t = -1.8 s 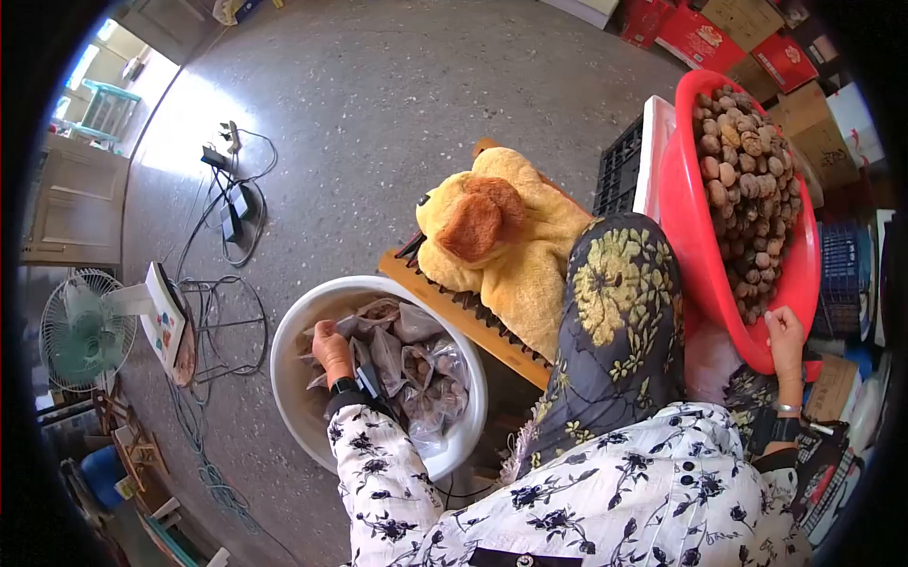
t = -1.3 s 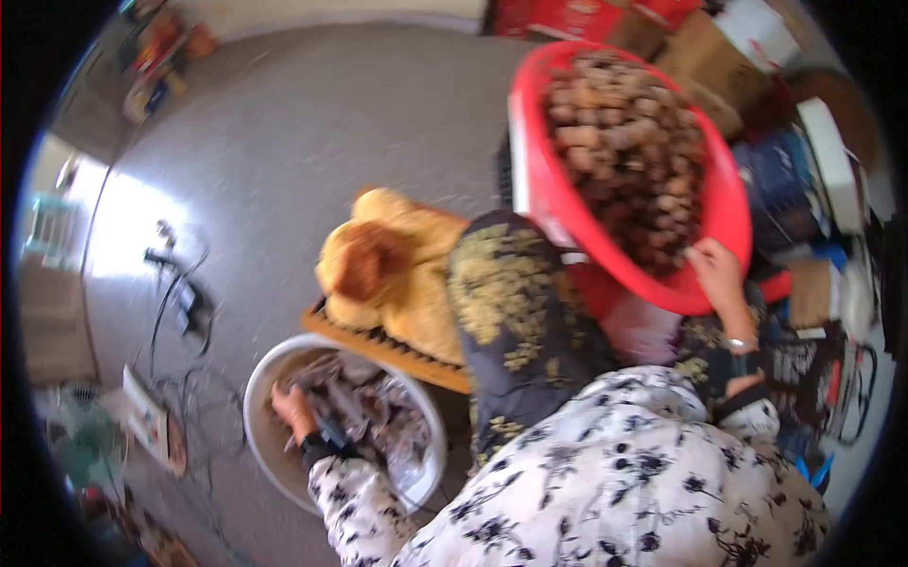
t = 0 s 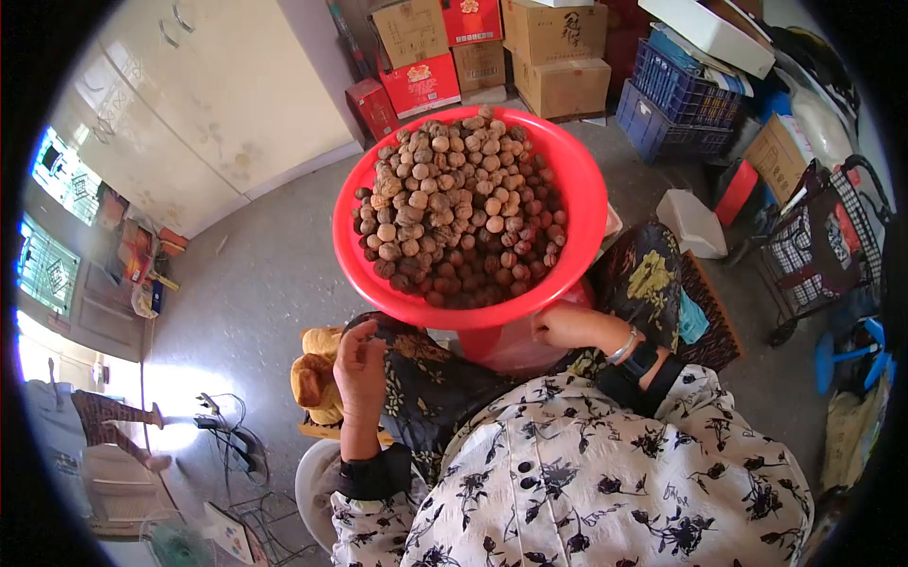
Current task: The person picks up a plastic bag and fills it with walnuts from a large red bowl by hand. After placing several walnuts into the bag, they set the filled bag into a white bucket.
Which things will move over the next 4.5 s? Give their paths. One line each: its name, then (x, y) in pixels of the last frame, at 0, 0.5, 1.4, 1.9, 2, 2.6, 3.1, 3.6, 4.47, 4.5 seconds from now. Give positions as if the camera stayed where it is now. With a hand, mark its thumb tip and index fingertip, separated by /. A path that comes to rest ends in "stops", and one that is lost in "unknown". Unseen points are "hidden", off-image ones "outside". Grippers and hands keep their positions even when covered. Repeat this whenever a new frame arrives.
translucent plastic bag: hidden (532, 280) (498, 237) (504, 242) (506, 242) (509, 250) (507, 245) (508, 247) (510, 257) (509, 258)
left hand: (377, 341)/(371, 324) (397, 321)/(395, 305) (488, 254)/(469, 241) (483, 266)/(485, 251) (487, 267)/(488, 254) (480, 278)/(482, 264) (413, 276)/(407, 254) (404, 274)/(400, 260) (508, 276)/(498, 254) (508, 277)/(498, 256)
right hand: (539, 337)/(537, 335) (596, 256)/(592, 258) (510, 268)/(515, 262) (507, 270)/(513, 264) (507, 267)/(515, 263) (518, 251)/(534, 262) (510, 252)/(532, 256) (511, 249)/(532, 259) (520, 241)/(536, 253) (518, 243)/(536, 255)

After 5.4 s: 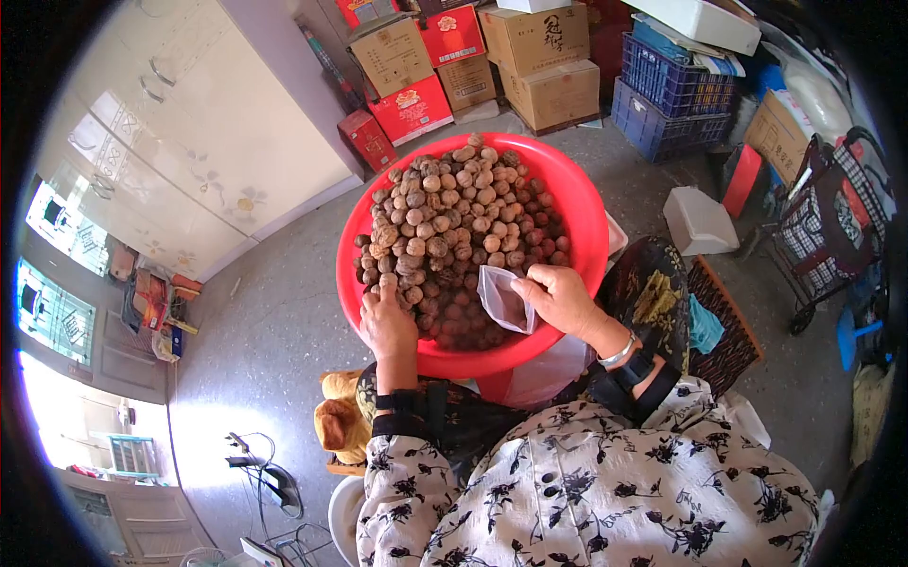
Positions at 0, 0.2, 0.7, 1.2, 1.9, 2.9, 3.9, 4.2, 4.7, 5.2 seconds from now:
walnut: hidden hidden hidden hidden hidden (398, 270) (494, 290) hidden hidden hidden
left hand: (401, 310)/(391, 280) (393, 306)/(383, 288) (399, 308)/(386, 294) (462, 304)/(457, 287) (496, 306)/(485, 295) (393, 267)/(399, 275) (493, 303)/(483, 277) (464, 295)/(458, 275) (440, 266)/(433, 242) (433, 263)/(422, 241)

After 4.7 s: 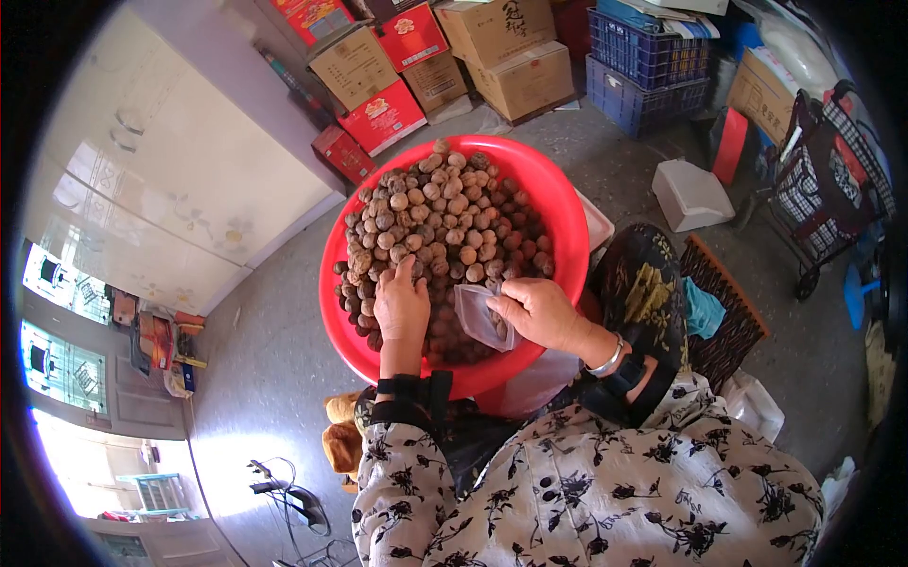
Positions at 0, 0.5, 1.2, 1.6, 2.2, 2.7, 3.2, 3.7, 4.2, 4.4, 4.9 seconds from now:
walnut: hidden (407, 270) (441, 294) (480, 305) hidden hidden hidden hidden hidden hidden hidden
walnut: hidden hidden hidden hidden hidden hidden hidden (411, 295) (459, 308) (471, 313) hidden
walnut: hidden hidden hidden hidden hidden hidden hidden (416, 313) (438, 315) (449, 317) (446, 318)
left hand: (420, 281)/(410, 258) (412, 281)/(398, 260) (444, 313)/(423, 284) (466, 316)/(451, 285) (415, 306)/(407, 288) (422, 308)/(426, 284) (426, 310)/(420, 284) (398, 296)/(416, 297) (459, 320)/(452, 299) (467, 325)/(461, 299) (463, 322)/(459, 305)

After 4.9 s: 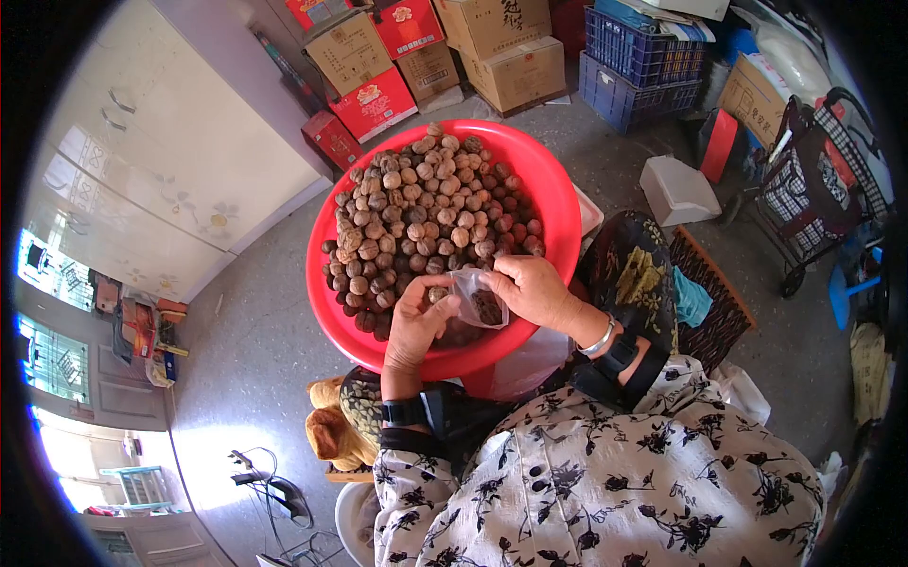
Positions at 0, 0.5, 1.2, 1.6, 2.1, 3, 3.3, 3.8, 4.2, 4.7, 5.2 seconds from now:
walnut: hidden hidden hidden hidden hidden (418, 275) (451, 287) hidden hidden hidden hidden
left hand: (456, 299)/(452, 282) (469, 303)/(462, 281) (456, 320)/(458, 306) (466, 319)/(462, 311) (465, 327)/(459, 317) (420, 282)/(421, 272) (457, 301)/(448, 271) (402, 280)/(421, 295) (445, 300)/(447, 282) (398, 285)/(399, 281) (429, 314)/(426, 300)

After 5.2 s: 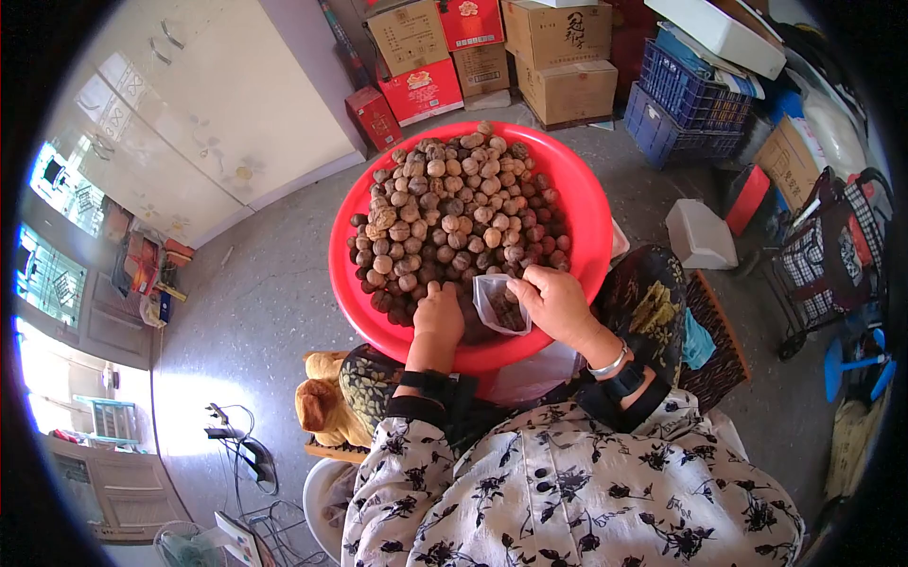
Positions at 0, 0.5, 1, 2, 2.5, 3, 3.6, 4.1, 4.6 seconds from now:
walnut: hidden hidden hidden hidden (443, 279) (464, 283) hidden hidden hidden
left hand: (447, 305)/(447, 292) (454, 306)/(453, 296) (460, 315)/(464, 306) (465, 279)/(456, 280) (457, 272)/(455, 272) (477, 286)/(478, 267) (444, 269)/(454, 256) (460, 290)/(455, 286) (505, 328)/(505, 324)

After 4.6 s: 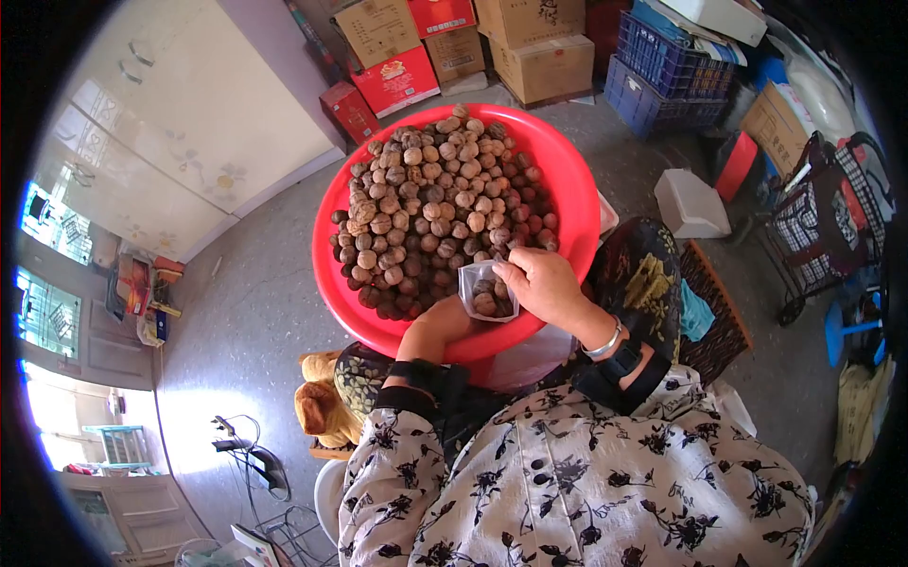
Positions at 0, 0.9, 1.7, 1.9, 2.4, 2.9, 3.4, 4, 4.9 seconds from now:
walnut: hidden hidden (439, 259) (447, 259) (488, 276) hidden hidden hidden hidden
left hand: (496, 314)/(496, 309) (490, 311)/(486, 306) (429, 260)/(436, 253) (433, 263)/(442, 250) (462, 277)/(461, 265) (465, 274)/(459, 270) (444, 273)/(440, 270) (481, 306)/(482, 291) (495, 305)/(488, 280)

